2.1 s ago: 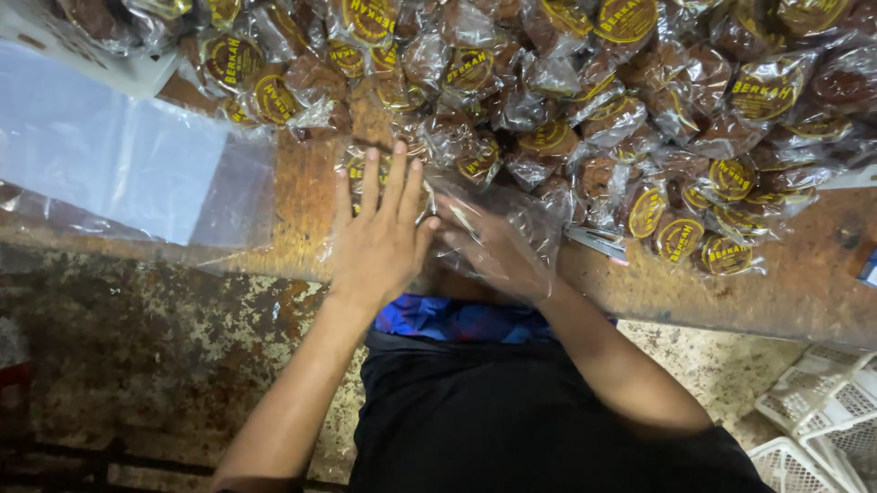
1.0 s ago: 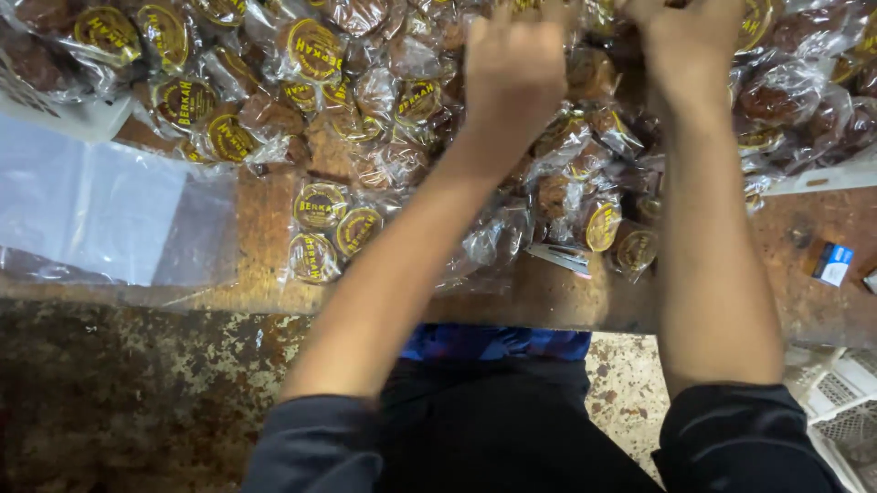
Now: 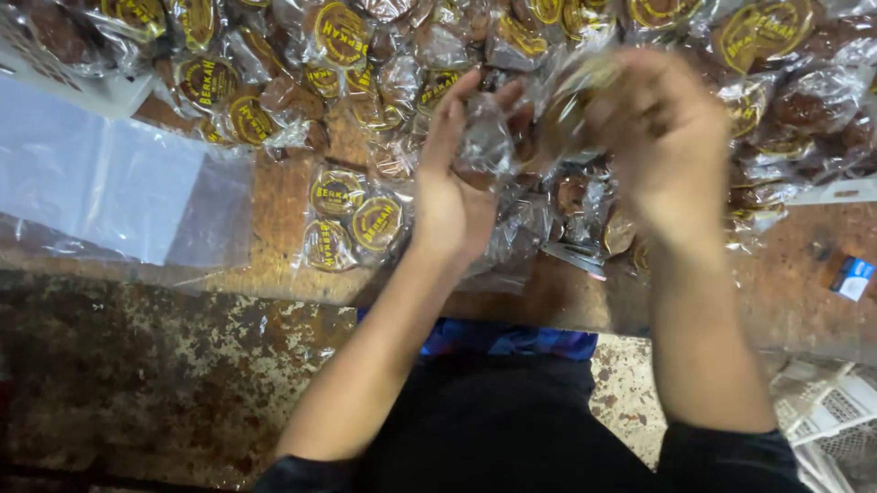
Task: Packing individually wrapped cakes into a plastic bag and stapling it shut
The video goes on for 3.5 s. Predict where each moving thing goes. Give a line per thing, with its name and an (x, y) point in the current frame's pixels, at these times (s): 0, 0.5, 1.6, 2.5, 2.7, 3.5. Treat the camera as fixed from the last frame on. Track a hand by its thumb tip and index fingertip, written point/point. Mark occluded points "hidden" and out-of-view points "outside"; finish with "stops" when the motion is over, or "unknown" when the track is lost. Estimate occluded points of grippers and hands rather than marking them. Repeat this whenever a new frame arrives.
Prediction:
wrapped brown cake with yellow label: (582, 107) (644, 213) (498, 285) (404, 261) (405, 255) (403, 253)
left hand: (456, 108)/(485, 87) (541, 220)/(559, 201) (450, 308)/(471, 237) (499, 328)/(518, 294) (413, 265)/(389, 211) (425, 261)/(393, 201)
right hand: (594, 105)/(607, 69) (642, 221)/(682, 179) (502, 312)/(506, 266) (414, 279)/(408, 240) (428, 275)/(417, 237) (429, 263)/(424, 247)

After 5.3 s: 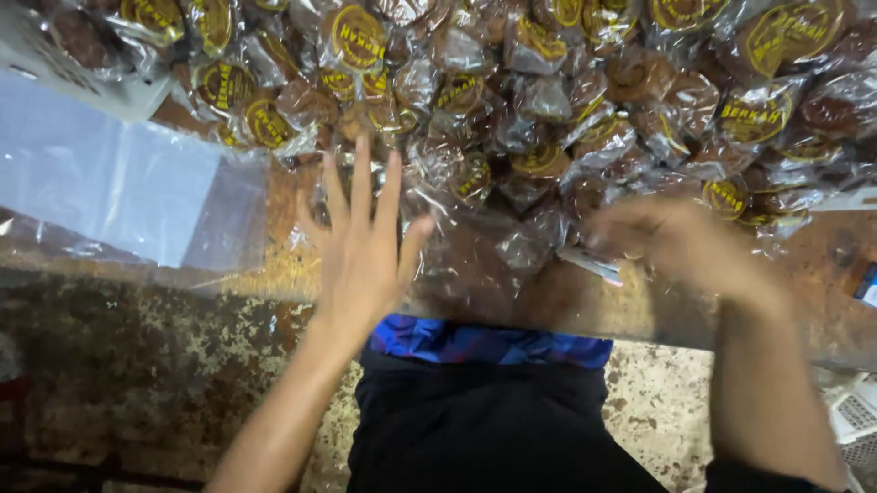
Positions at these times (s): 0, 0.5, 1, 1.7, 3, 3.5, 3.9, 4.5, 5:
clear plastic bag of cakes: (428, 233) (428, 233) (428, 233) (428, 233) (414, 227) (416, 221) (418, 214) (433, 245) (429, 246)
wrapped brown cake with yellow label: hidden hidden (563, 27) (618, 262) hidden (477, 232) (469, 218) (483, 242) (436, 220)
left hand: (428, 211)/(396, 153) outside (516, 35)/outside (613, 269)/(596, 200) (462, 292)/(500, 217) (474, 289)/(513, 207) (500, 292)/(515, 203) (468, 272)/(465, 206) (467, 266)/(474, 204)

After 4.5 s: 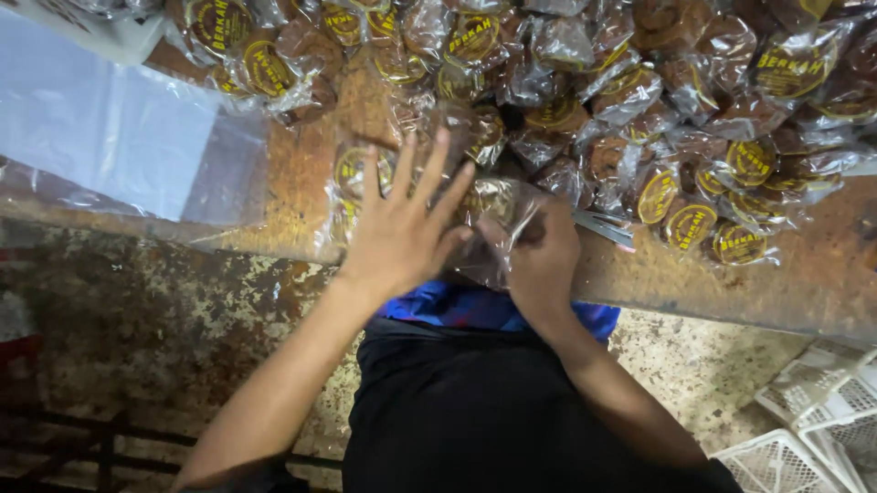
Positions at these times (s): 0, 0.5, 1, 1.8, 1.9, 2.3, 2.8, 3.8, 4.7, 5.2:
clear plastic bag of cakes: (438, 205) (434, 207) (440, 220) (438, 220) (439, 219) (447, 216) (445, 218) (486, 196) (483, 201) (474, 220)
wrapped brown cake with yellow label: (491, 203) (442, 179) (461, 200) (437, 191) (436, 190) (438, 189) hidden hidden hidden hidden
left hand: (475, 233)/(473, 163) (473, 228)/(483, 161) (484, 266)/(471, 187) (466, 268)/(475, 184) (466, 268)/(472, 184) (478, 255)/(468, 175) (480, 253)/(473, 174) (465, 241)/(469, 183) (401, 202)/(409, 189) (388, 242)/(381, 243)
right hand: (483, 220)/(517, 203) (488, 245)/(470, 237) (499, 234)/(486, 224) (464, 241)/(457, 198) (464, 240)/(457, 199) (524, 204)/(503, 199) (493, 214)/(479, 206) (575, 224)/(529, 221) (561, 191)/(597, 175) (492, 219)/(481, 227)

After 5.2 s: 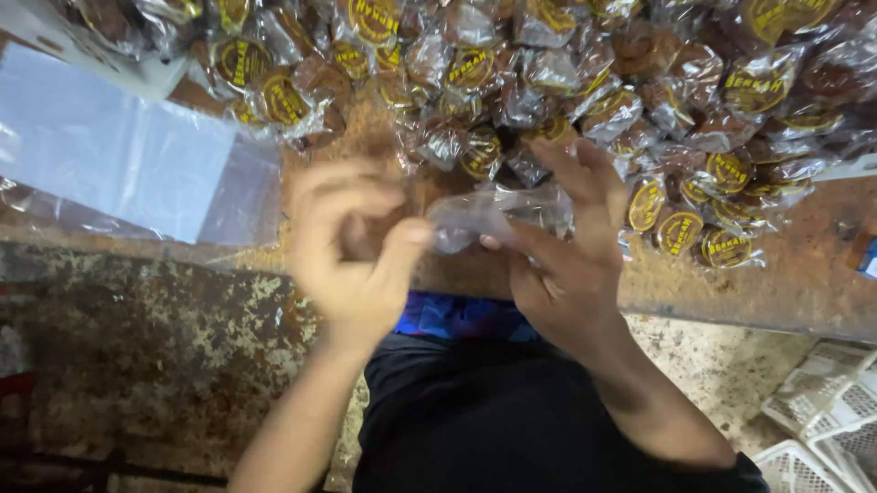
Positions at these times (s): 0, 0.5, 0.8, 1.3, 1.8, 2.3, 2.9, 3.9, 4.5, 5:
clear plastic bag of cakes: (486, 222) (510, 241) (499, 232) (491, 210) (492, 194) (496, 215) (498, 224) (500, 239) (489, 231) (465, 245)
metal stapler: hidden hidden hidden hidden hidden hidden hidden (634, 259) (550, 264) (512, 280)
left hand: (419, 236)/(409, 240) (481, 254)/(492, 257) (483, 240)/(494, 224) (478, 197)/(472, 201) (490, 206)/(475, 160) (473, 195)/(468, 220) (493, 244)/(489, 218) (501, 256)/(493, 242) (505, 255)/(498, 245) (489, 258)/(480, 257)
right hand: (502, 221)/(494, 228) (511, 300)/(522, 207) (529, 228)/(529, 222) (530, 201)/(520, 194) (517, 187)/(531, 188) (523, 206)/(525, 193) (517, 231)/(546, 232) (595, 285)/(623, 240) (523, 263)/(522, 238) (496, 292)/(489, 251)

